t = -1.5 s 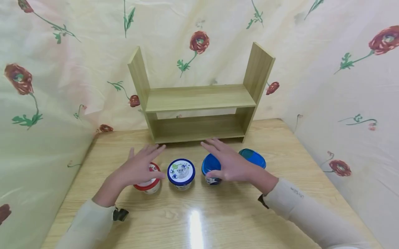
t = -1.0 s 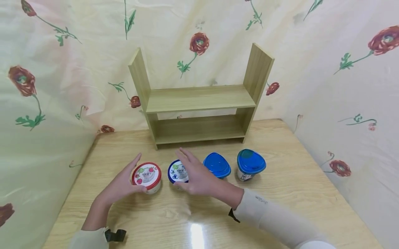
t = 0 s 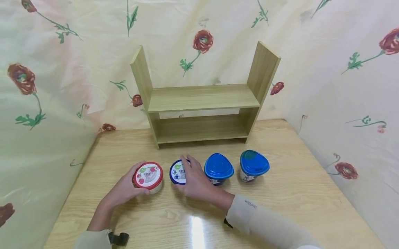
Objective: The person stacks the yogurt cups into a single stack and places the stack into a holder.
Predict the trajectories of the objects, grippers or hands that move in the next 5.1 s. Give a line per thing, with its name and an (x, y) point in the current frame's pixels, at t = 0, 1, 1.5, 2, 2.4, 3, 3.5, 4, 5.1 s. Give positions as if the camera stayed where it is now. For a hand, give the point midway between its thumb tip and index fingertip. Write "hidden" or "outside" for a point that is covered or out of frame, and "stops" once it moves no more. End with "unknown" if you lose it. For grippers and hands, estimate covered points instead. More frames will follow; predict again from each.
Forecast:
white yogurt cup with red-rimmed round lid: (150, 178) (149, 178) (149, 178) (148, 178) (148, 183) (148, 189) (147, 190) (148, 190) (151, 185)
white yogurt cup with navy-rimmed round lid: (181, 174) (177, 174) (176, 170) (169, 162) (152, 163) (139, 169) (139, 168) stops
right hand: (183, 170) (179, 170) (177, 165) (171, 157) (153, 157) (138, 163) (139, 162) (145, 162) (217, 161)

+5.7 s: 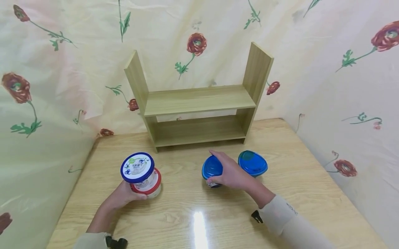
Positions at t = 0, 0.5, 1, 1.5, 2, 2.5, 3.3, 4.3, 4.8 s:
blackberry yogurt cup with blue triangular lid: (214, 171) (213, 171) (212, 170) (211, 170) (209, 169) (202, 157) (176, 144) (130, 149) (128, 150)
right hand: (214, 165) (216, 165) (217, 165) (216, 165) (214, 163) (206, 150) (181, 134) (133, 137) (129, 141)

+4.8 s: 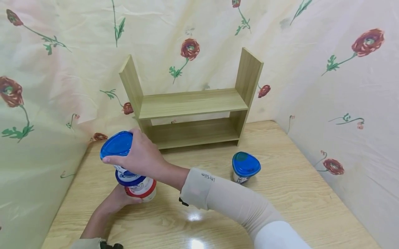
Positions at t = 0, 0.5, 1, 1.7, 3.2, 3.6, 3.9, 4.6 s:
blackberry yogurt cup with green-patched blue triangular lid: (245, 167) (245, 167) (245, 167) (245, 167) (244, 166) (242, 159) (234, 154) (198, 127)
right hand: (123, 143) (125, 141) (167, 134) (236, 143) (250, 161) (248, 153) (240, 145) (202, 115)

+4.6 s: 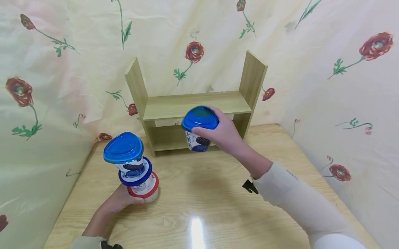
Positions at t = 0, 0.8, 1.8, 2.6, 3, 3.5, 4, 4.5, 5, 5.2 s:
blackberry yogurt cup with green-patched blue triangular lid: (200, 129) (163, 114) (113, 120) (108, 126) stops
right hand: (205, 117) (167, 99) (116, 102) (109, 111) (111, 110) (124, 102) (161, 96) (203, 98) (238, 98) (254, 98)

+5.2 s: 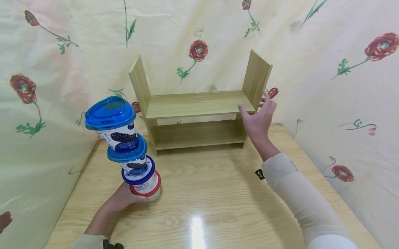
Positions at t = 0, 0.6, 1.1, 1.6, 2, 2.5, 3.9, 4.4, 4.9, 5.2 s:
white yogurt cup with red-rimmed round lid: (148, 190) (148, 190) (150, 188) (165, 185) (182, 183) (193, 184) (201, 185) (203, 183) (200, 167) (198, 156)
white yogurt cup with navy-rimmed round lid: (141, 176) (141, 176) (144, 175) (160, 173) (179, 171) (192, 172) (200, 173) (202, 171) (199, 153) (198, 141)
blackberry yogurt cup with blue triangular lid: (130, 157) (130, 157) (135, 155) (154, 153) (176, 151) (190, 151) (200, 153) (202, 149) (200, 132) (199, 119)
blackberry yogurt cup with green-patched blue triangular lid: (115, 124) (115, 124) (121, 121) (144, 119) (170, 116) (187, 116) (201, 117) (203, 114) (202, 93) (201, 76)
left hand: (154, 182) (154, 182) (157, 180) (172, 178) (189, 175) (200, 176) (210, 177) (210, 174) (208, 158) (206, 147)

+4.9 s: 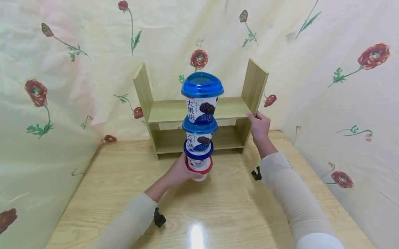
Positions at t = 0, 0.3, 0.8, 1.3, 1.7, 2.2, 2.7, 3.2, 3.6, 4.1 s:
white yogurt cup with red-rimmed round lid: (199, 170) (197, 159) (198, 150) (200, 143) (203, 137) (205, 126) (202, 115) (202, 111) (201, 110) (200, 108)
white yogurt cup with navy-rimmed round lid: (199, 156) (197, 145) (197, 133) (200, 123) (202, 115) (203, 103) (201, 90) (200, 88) (199, 87) (198, 85)
blackberry yogurt cup with blue triangular lid: (199, 136) (199, 122) (196, 106) (201, 95) (202, 84) (204, 68) (201, 54) stops
blackberry yogurt cup with green-patched blue triangular lid: (202, 98) (201, 82) (196, 63) (203, 47) (203, 32) (205, 13) (202, 5) (202, 4) (201, 6) (198, 4)
left hand: (207, 161) (205, 150) (206, 142) (209, 132) (212, 125) (214, 114) (210, 103) (210, 99) (209, 98) (208, 94)

